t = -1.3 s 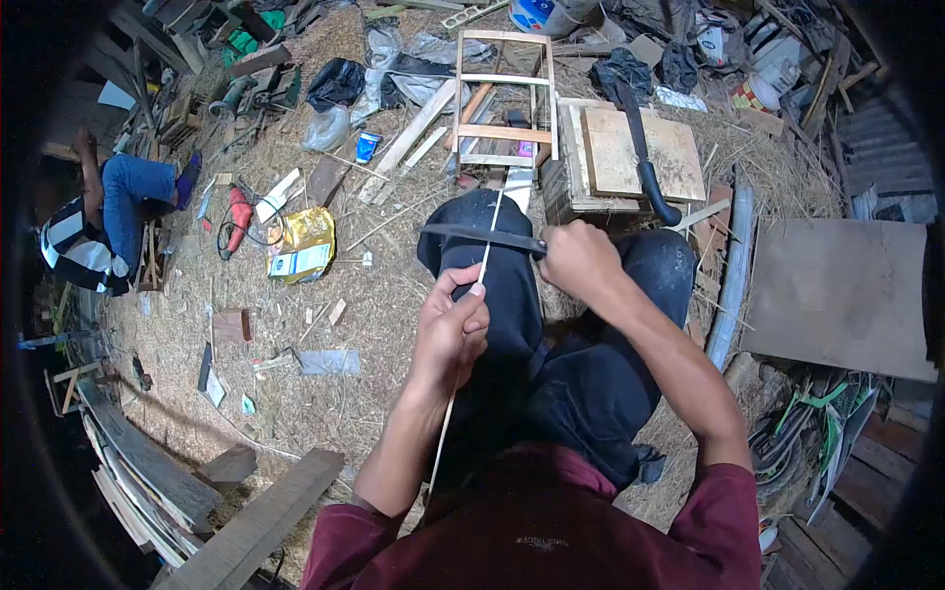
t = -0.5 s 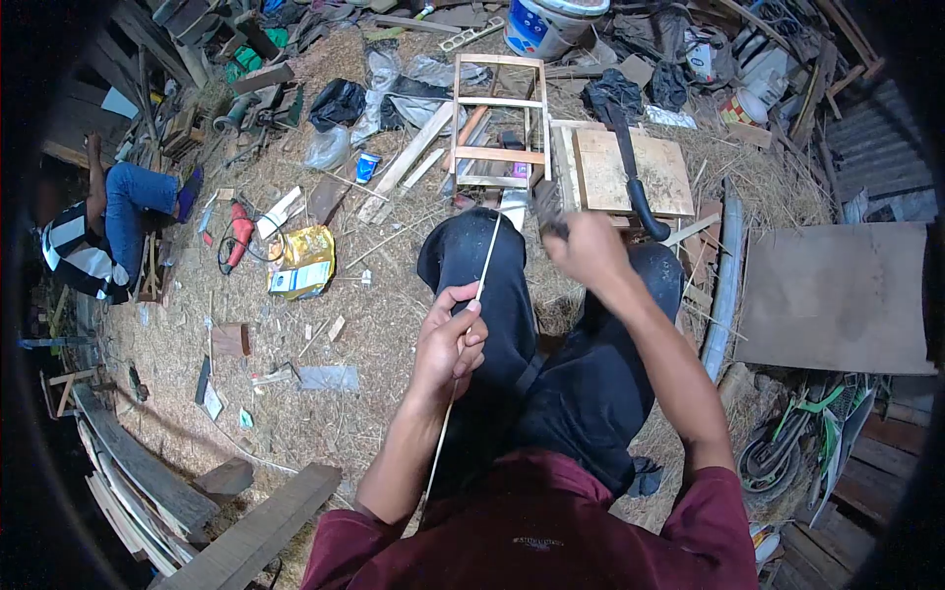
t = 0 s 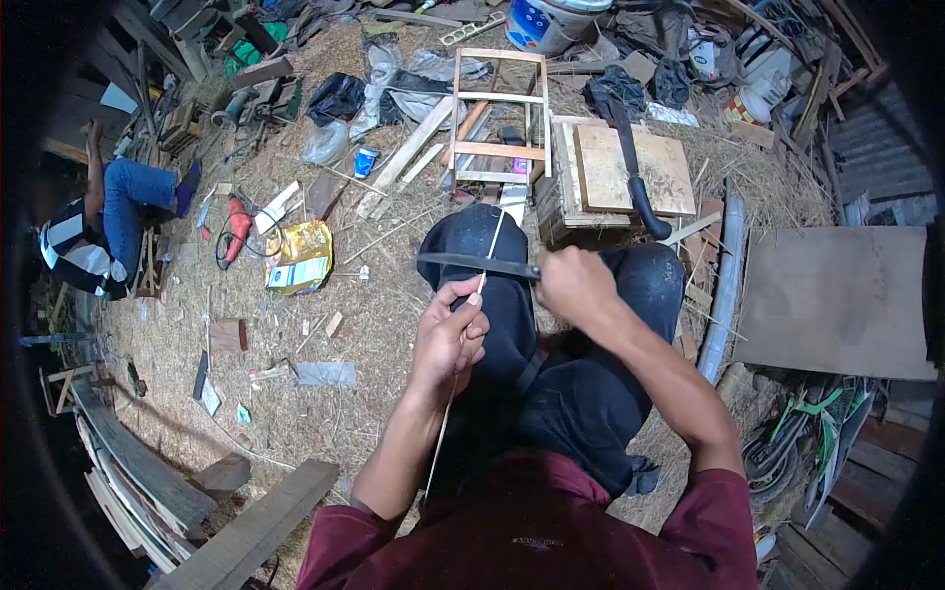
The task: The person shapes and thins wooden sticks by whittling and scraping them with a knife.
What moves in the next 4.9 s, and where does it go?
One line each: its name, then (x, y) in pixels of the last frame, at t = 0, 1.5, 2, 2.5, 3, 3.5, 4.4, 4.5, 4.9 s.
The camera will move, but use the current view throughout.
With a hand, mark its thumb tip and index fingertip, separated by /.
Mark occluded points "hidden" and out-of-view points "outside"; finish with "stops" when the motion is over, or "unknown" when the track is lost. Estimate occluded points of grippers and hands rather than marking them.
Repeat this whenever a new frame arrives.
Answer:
thin wooden stick: (478, 292) (467, 286) (461, 288) (462, 305) (452, 367) (463, 314) (457, 356) (463, 322) (466, 333)
knife with black handle: (505, 267) (493, 266) (486, 265) (488, 268) (496, 253) (490, 265) (497, 262) (491, 280) (498, 261)
left hand: (474, 292)/(480, 281) (468, 292)/(459, 296) (457, 292)/(460, 304) (462, 313)/(463, 327) (448, 374)/(454, 386) (459, 323)/(466, 341) (452, 364)/(459, 376) (459, 329)/(465, 341) (461, 344)/(465, 361)
right hand: (544, 283)/(550, 279) (499, 277)/(531, 283) (494, 279)/(526, 284) (491, 285)/(529, 284) (500, 268)/(538, 275) (496, 276)/(532, 283) (504, 277)/(538, 283) (496, 289)/(533, 293) (503, 274)/(539, 284)

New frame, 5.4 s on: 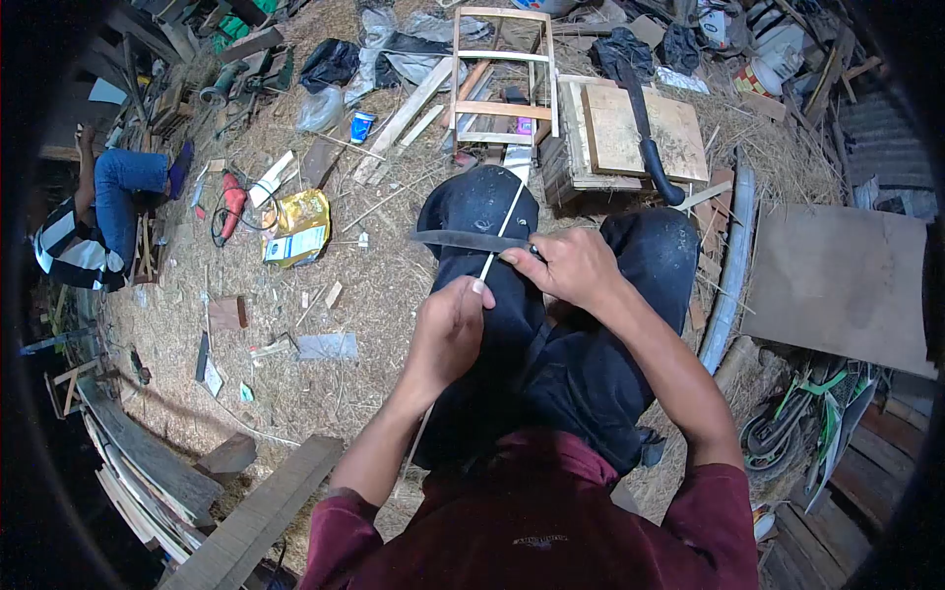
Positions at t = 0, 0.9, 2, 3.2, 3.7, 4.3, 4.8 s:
thin wooden stick: (481, 280) (458, 337) (471, 340) (491, 264) (483, 279) (466, 363) (478, 279)
knife with black handle: (499, 243) (503, 223) (517, 216) (505, 233) (500, 246) (520, 205) (507, 243)
left hand: (475, 280)/(482, 306) (451, 343)/(456, 365) (465, 340)/(481, 365) (490, 266)/(494, 308) (487, 283)/(483, 310) (469, 364)/(464, 381) (481, 288)/(476, 304)
right hand: (504, 262)/(543, 263) (505, 245)/(550, 248) (528, 232)/(560, 245) (511, 245)/(547, 254) (509, 255)/(548, 259) (524, 222)/(562, 233) (513, 259)/(553, 263)

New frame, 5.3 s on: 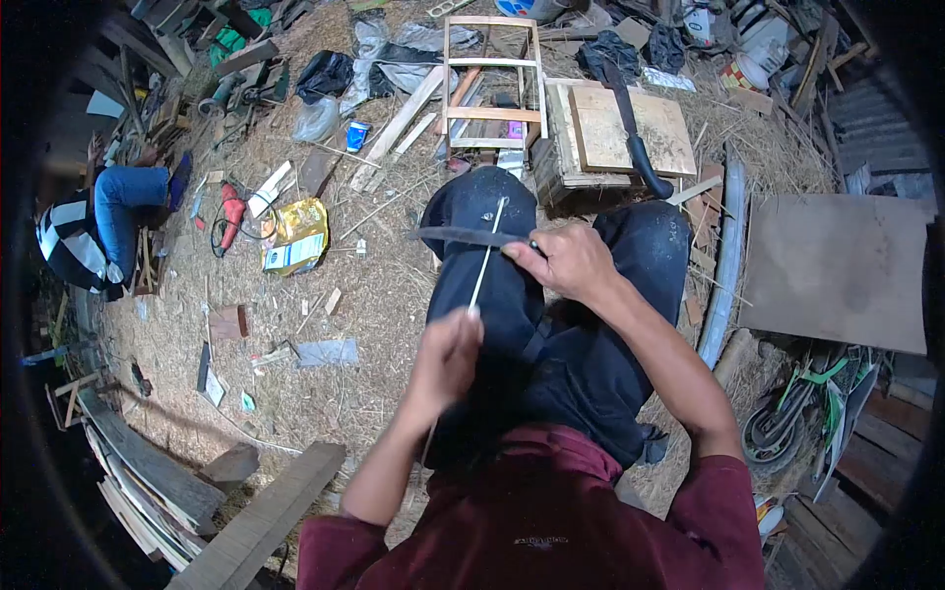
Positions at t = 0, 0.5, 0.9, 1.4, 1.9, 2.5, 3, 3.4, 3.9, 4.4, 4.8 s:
thin wooden stick: (472, 305) (469, 334) (474, 277) (457, 319) (455, 345) (509, 259) (530, 231) (542, 226) (481, 302) (448, 344) (447, 349)
knife with black handle: (496, 239) (507, 217) (500, 226) (496, 238) (511, 209) (602, 99) (640, 53) (678, 80) (505, 189) (459, 257) (461, 239)
left hand: (473, 312)/(472, 343) (469, 330)/(468, 368) (473, 276)/(466, 313) (474, 267)/(468, 303) (455, 347)/(454, 382) (514, 263)/(520, 295) (566, 153)/(573, 129) (582, 153)/(594, 128) (501, 217)/(506, 184) (454, 282)/(459, 250) (453, 273)/(458, 249)
right hand: (508, 251)/(542, 255) (514, 233)/(553, 241) (506, 243)/(544, 249) (504, 255)/(542, 259) (531, 219)/(550, 237) (567, 133)/(564, 146) (608, 72)/(605, 83) (664, 91)/(645, 102) (540, 219)/(515, 178) (505, 276)/(470, 251) (504, 258)/(476, 235)

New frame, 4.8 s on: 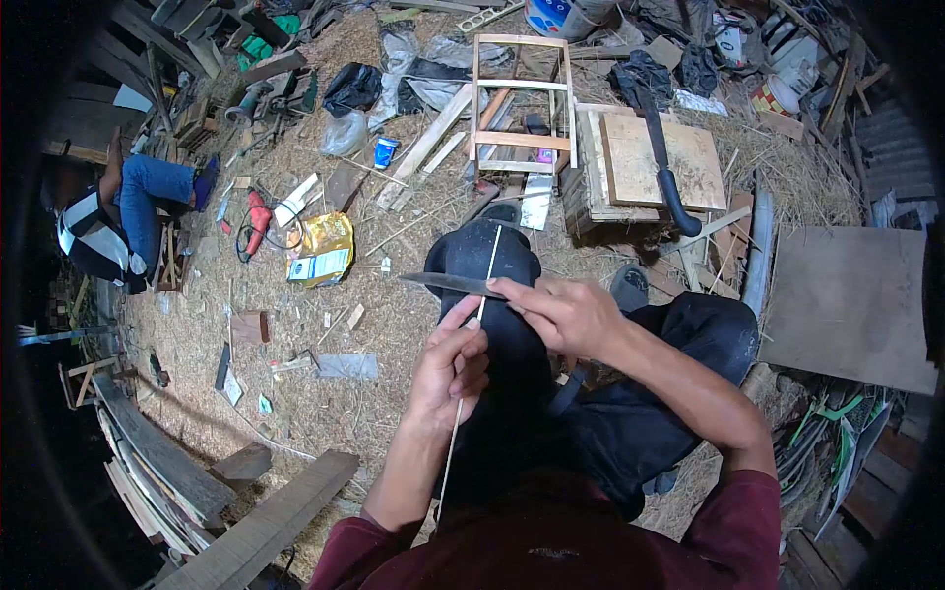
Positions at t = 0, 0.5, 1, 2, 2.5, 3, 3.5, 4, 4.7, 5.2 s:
thin wooden stick: (462, 395) (464, 382) (459, 376) (468, 340) (476, 316) (476, 327) (462, 355) (482, 316) (473, 343) (480, 380)
knife with black handle: (481, 288) (483, 292) (546, 190) (491, 291) (493, 287) (492, 292) (486, 304) (497, 300) (501, 297) (513, 279)
left hand: (472, 323)/(479, 295) (470, 325)/(478, 293) (464, 325)/(475, 290) (466, 347)/(474, 358) (474, 327)/(480, 343) (474, 335)/(487, 351) (462, 362)/(468, 373) (478, 317)/(483, 328) (471, 358)/(475, 361) (475, 395)/(477, 388)
right hand: (525, 308)/(497, 285) (532, 303)/(504, 284) (574, 220)/(564, 190) (505, 309)/(542, 302) (506, 307)/(542, 301) (508, 306)/(542, 302) (498, 318)/(536, 306) (511, 311)/(545, 304) (513, 312)/(550, 304) (522, 300)/(560, 296)

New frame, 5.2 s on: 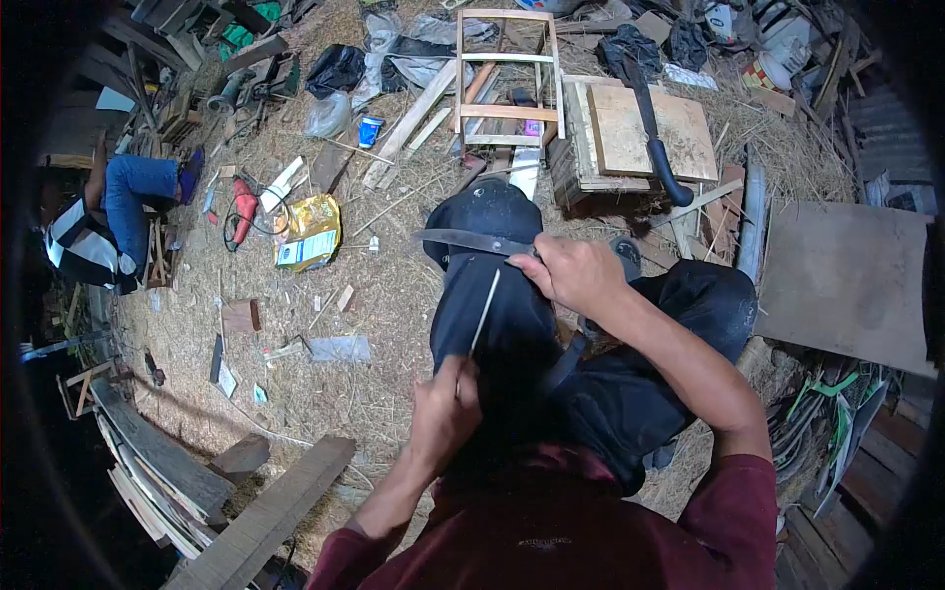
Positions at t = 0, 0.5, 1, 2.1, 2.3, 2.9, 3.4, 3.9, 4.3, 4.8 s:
thin wooden stick: (471, 353) (476, 292) (471, 287) (463, 337) (466, 294) (473, 299) (478, 307) (485, 321) (480, 326) (472, 372)
knife with black handle: (502, 246) (490, 266) (482, 274) (505, 243) (562, 176) (488, 266) (493, 263) (497, 266) (495, 278) (505, 246)
left hand: (466, 368)/(469, 361) (476, 295)/(482, 316) (470, 295)/(473, 304) (463, 348)/(467, 351) (467, 301)/(479, 316) (475, 303)/(485, 321) (481, 310)/(493, 328) (488, 324)/(499, 345) (480, 331)/(492, 349) (472, 380)/(483, 393)
right hand: (512, 268)/(550, 263) (503, 280)/(540, 273) (497, 289)/(536, 280) (519, 259)/(552, 260) (557, 210)/(564, 237) (504, 281)/(538, 276) (511, 279)/(547, 275) (513, 281)/(546, 277) (507, 293)/(543, 282) (516, 266)/(552, 263)

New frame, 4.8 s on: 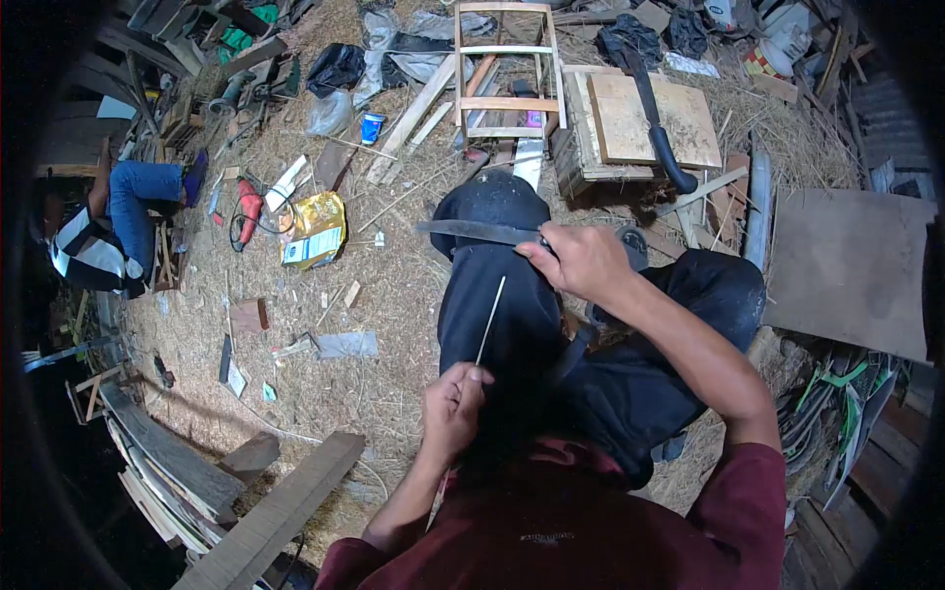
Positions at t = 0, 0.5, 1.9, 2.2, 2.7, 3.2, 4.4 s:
thin wooden stick: (477, 363) (480, 297) (486, 300) (484, 315) (482, 309) (485, 306) (504, 333)
knife with black handle: (506, 235) (493, 256) (504, 244) (509, 232) (508, 237) (509, 235) (578, 115)
left hand: (476, 370)/(488, 383) (480, 304)/(493, 320) (489, 304)/(497, 325) (484, 322)/(495, 343) (482, 309)/(494, 337) (483, 309)/(495, 338) (525, 247)/(538, 227)
right hand: (518, 254)/(554, 250) (504, 271)/(543, 266) (514, 261)/(549, 257) (520, 249)/(556, 250) (519, 253)/(556, 254) (520, 251)/(554, 250) (554, 148)/(556, 167)

